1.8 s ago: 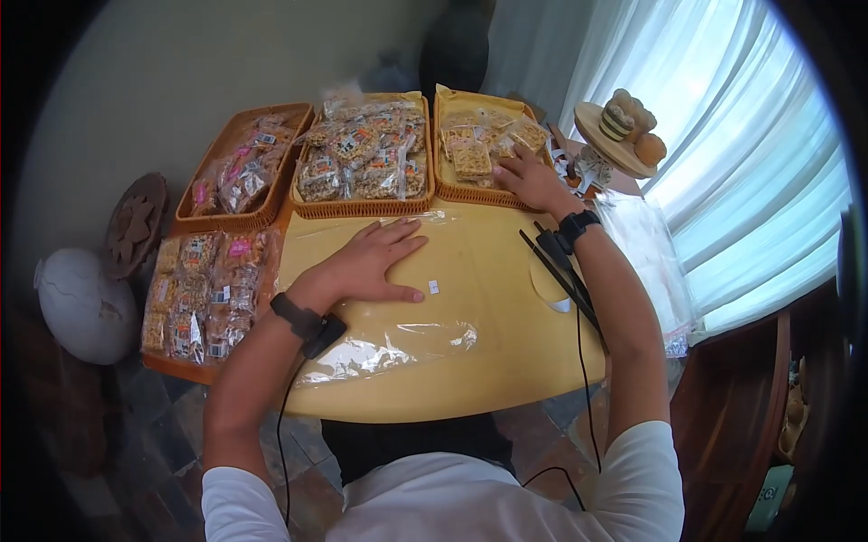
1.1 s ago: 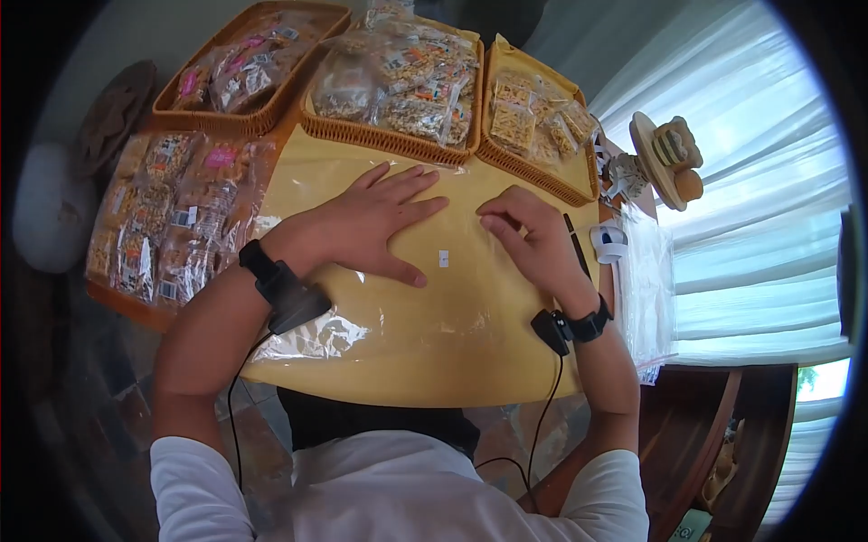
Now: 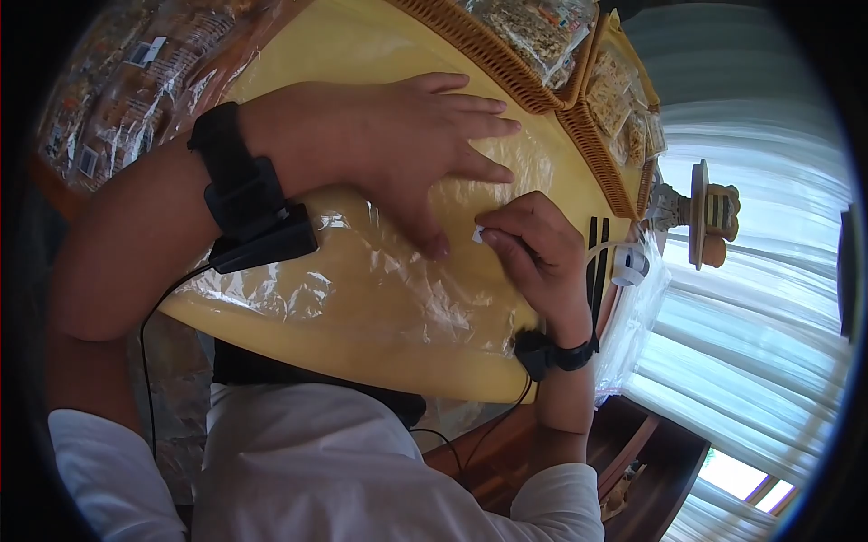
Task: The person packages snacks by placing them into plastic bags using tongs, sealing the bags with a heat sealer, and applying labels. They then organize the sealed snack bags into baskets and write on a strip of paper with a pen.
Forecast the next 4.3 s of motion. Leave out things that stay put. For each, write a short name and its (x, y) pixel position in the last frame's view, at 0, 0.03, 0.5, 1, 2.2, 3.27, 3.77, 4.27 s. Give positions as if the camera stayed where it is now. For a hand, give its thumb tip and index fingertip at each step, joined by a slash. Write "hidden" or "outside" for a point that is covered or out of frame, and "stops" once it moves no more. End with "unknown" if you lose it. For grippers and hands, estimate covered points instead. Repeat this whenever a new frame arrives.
clear plastic bag: (400, 244) (400, 244) hidden hidden hidden (387, 227) stops
right hand: (488, 236)/(487, 220) (487, 236)/(486, 221) (489, 232)/(488, 217) (488, 233)/(488, 219) (488, 230)/(488, 216) (486, 221)/(490, 208) (479, 219)/(485, 208) (487, 224)/(493, 215)

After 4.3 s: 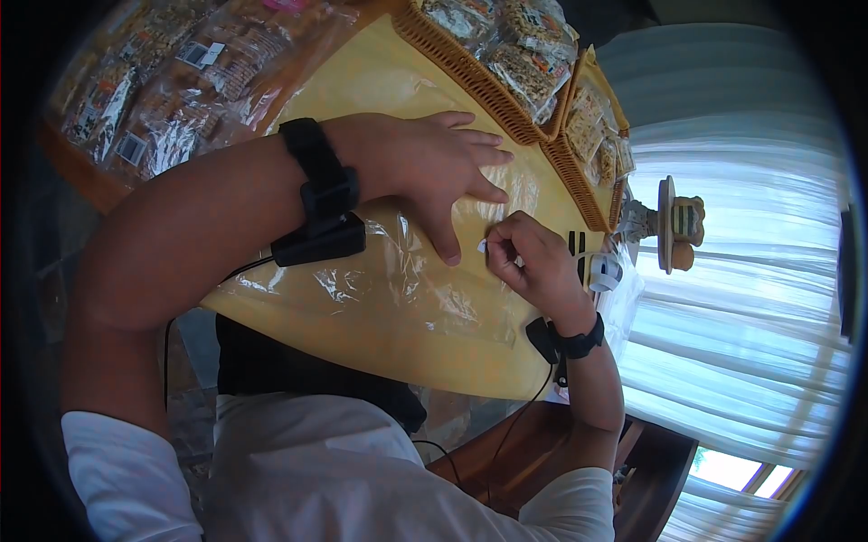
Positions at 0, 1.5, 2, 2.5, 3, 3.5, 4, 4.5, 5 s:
clear plastic bag: (411, 247) hidden (408, 252) (430, 236) (431, 231) (423, 228) (415, 225) (425, 257) (534, 306)
small white label sticker: (483, 247) hidden (498, 267) (631, 255) hidden hidden hidden hidden hidden

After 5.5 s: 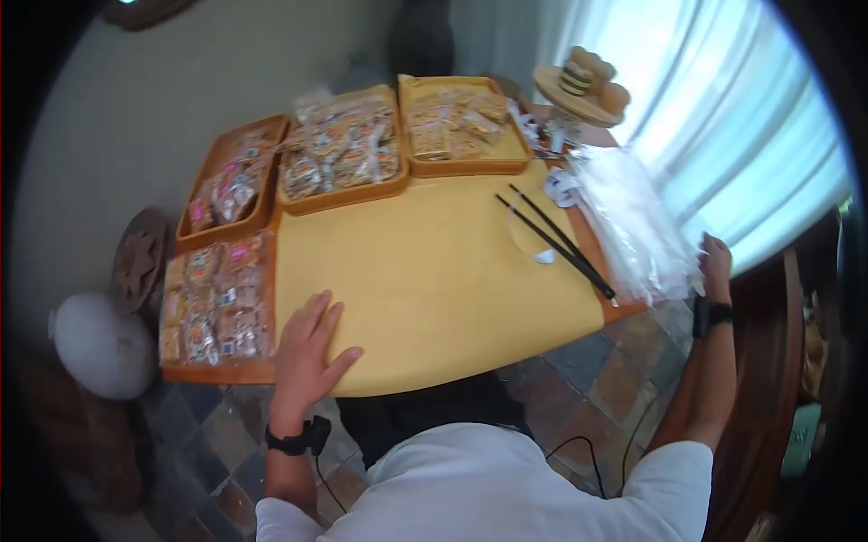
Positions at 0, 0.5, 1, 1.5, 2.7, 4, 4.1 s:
clear plastic bag: (644, 230) (639, 229) (630, 221) (630, 221) (630, 221) hidden hidden
clear plastic bag with red seal strip: (217, 301) (217, 301) (217, 301) (210, 300) (203, 275) (317, 279) (318, 282)
brown snack packets with pink labels: (241, 298) (241, 298) (241, 298) (241, 298) (217, 259) (379, 263) (384, 261)
left hand: (358, 352)/(338, 306) (354, 351)/(336, 305) (345, 348)/(324, 309) (257, 310)/(239, 311) (152, 250)/(153, 263) (284, 311)/(266, 272) (271, 302)/(256, 270)
right hand: (706, 233)/(702, 238) (693, 233)/(692, 241) (659, 196)/(671, 182) (395, 263)/(401, 266) (399, 251)/(400, 255) (396, 250)/(362, 232) (399, 246)/(373, 225)

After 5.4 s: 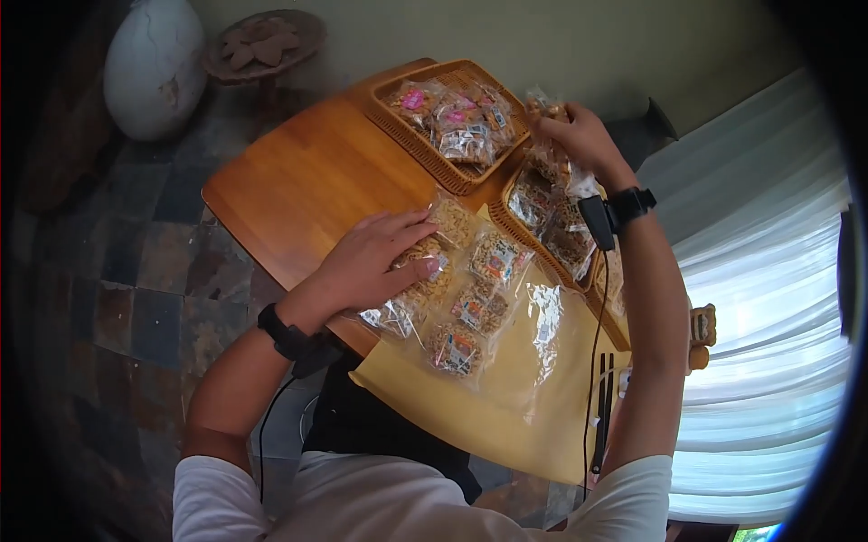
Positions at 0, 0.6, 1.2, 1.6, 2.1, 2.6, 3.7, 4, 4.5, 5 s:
clear plastic bag with red seal strip: (472, 301) (465, 288) (473, 295) (499, 309) (515, 326) (514, 322) (521, 320) stops
brown snack packets with pink labels: (548, 133) (500, 98) (479, 110) stops
pair of round seed cracker packets: (491, 282) (491, 282) (491, 282) (491, 282) (524, 306) (523, 300) (642, 245) (597, 200) (598, 215) (598, 215)
left hand: (431, 268)/(429, 226) (431, 271)/(428, 225) (428, 277)/(432, 225) (465, 323)/(477, 261) (485, 348)/(509, 284) (485, 348)/(508, 285) (510, 226)/(512, 224) (509, 227)/(510, 225) (508, 227)/(509, 226) (514, 239)/(514, 235)
right hand: (538, 126)/(549, 129) (491, 74)/(515, 75) (576, 211)/(580, 221) (545, 357)/(546, 334) (527, 319)/(553, 288) (538, 292)/(536, 289) (642, 249)/(649, 248) (606, 229)/(615, 209) (619, 230)/(621, 230) (584, 349)/(582, 346)

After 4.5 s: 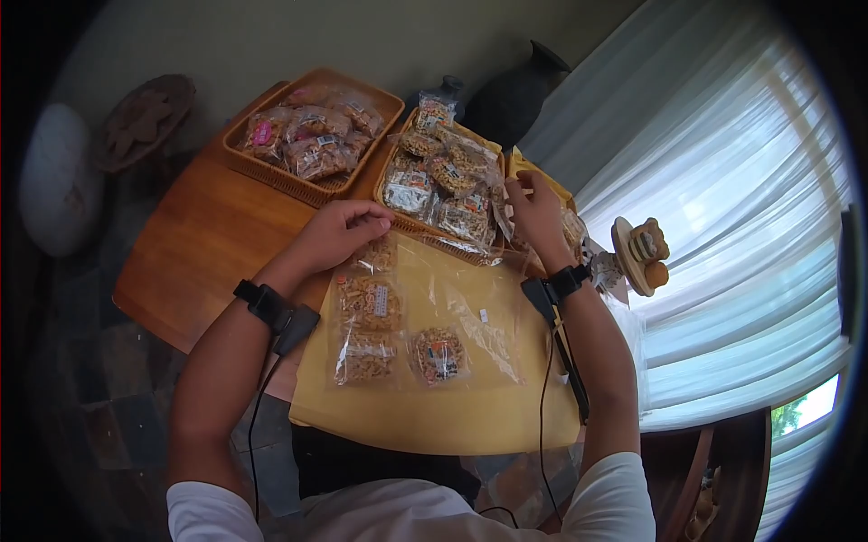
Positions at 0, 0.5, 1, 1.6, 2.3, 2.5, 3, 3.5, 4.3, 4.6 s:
clear plastic bag with red seal strip: (429, 312) (432, 313) (430, 313) (417, 332) (419, 328) (421, 330) (416, 326) (420, 327) (418, 318) (439, 324)
round seed cracker packet: (438, 355) (438, 355) (438, 355) (432, 373) (566, 252) (476, 194) (469, 211) stops
pair of yellow square snack packets: (370, 283) (370, 283) (370, 283) (370, 283) (370, 283) (370, 283) (370, 283) (370, 283) (372, 280) (399, 289)
left hand: (384, 225)/(389, 222) (393, 235)/(395, 230) (390, 238)/(391, 231) (392, 256)/(396, 235) (391, 261)/(399, 238) (393, 252)/(399, 236) (370, 226)/(363, 218) (369, 232)/(352, 232) (388, 208)/(375, 217) (388, 214)/(375, 225)
right hand: (513, 182)/(517, 181) (521, 313)/(518, 310) (495, 313)/(481, 308) (465, 326)/(450, 344) (573, 260)/(572, 251) (495, 200)/(501, 185) (482, 217)/(487, 210) (463, 326)/(457, 321) (386, 267)/(405, 272) (415, 273)/(436, 279)

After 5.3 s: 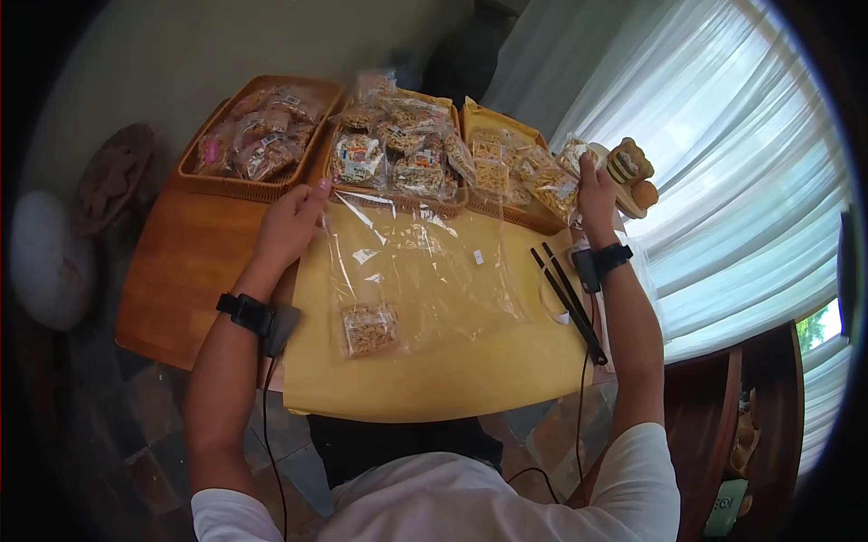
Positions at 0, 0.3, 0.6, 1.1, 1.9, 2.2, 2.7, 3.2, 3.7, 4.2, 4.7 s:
clear plastic bag with red seal strip: (420, 271) (430, 275) (427, 276) (411, 279) (409, 294) (410, 305) (405, 253) (403, 283) (426, 285) (438, 298) (424, 289)
pair of yellow square snack packets: (556, 176) (533, 177) stops
yellow square snack packet: (370, 329) (370, 329) (370, 329) (370, 329) (328, 301) (317, 301) (437, 276) (560, 200) (556, 205) stops
left hand: (325, 185)/(319, 210) (346, 212)/(325, 240) (354, 238)/(331, 257) (352, 244)/(340, 255) (360, 218)/(350, 231) (349, 203)/(344, 216) (325, 195)/(325, 205) (317, 207)/(311, 209) (397, 321)/(400, 258) (434, 297)/(448, 257) (441, 322)/(468, 264)
right hand: (581, 159)/(578, 173) (552, 174)/(560, 190) (528, 252)/(533, 255) (412, 301)/(403, 287) (338, 316)/(367, 299) (327, 316)/(356, 306) (461, 276)/(456, 280) (581, 206)/(584, 212) (427, 332)/(427, 263) (469, 293)/(465, 286) (472, 292)/(472, 287)

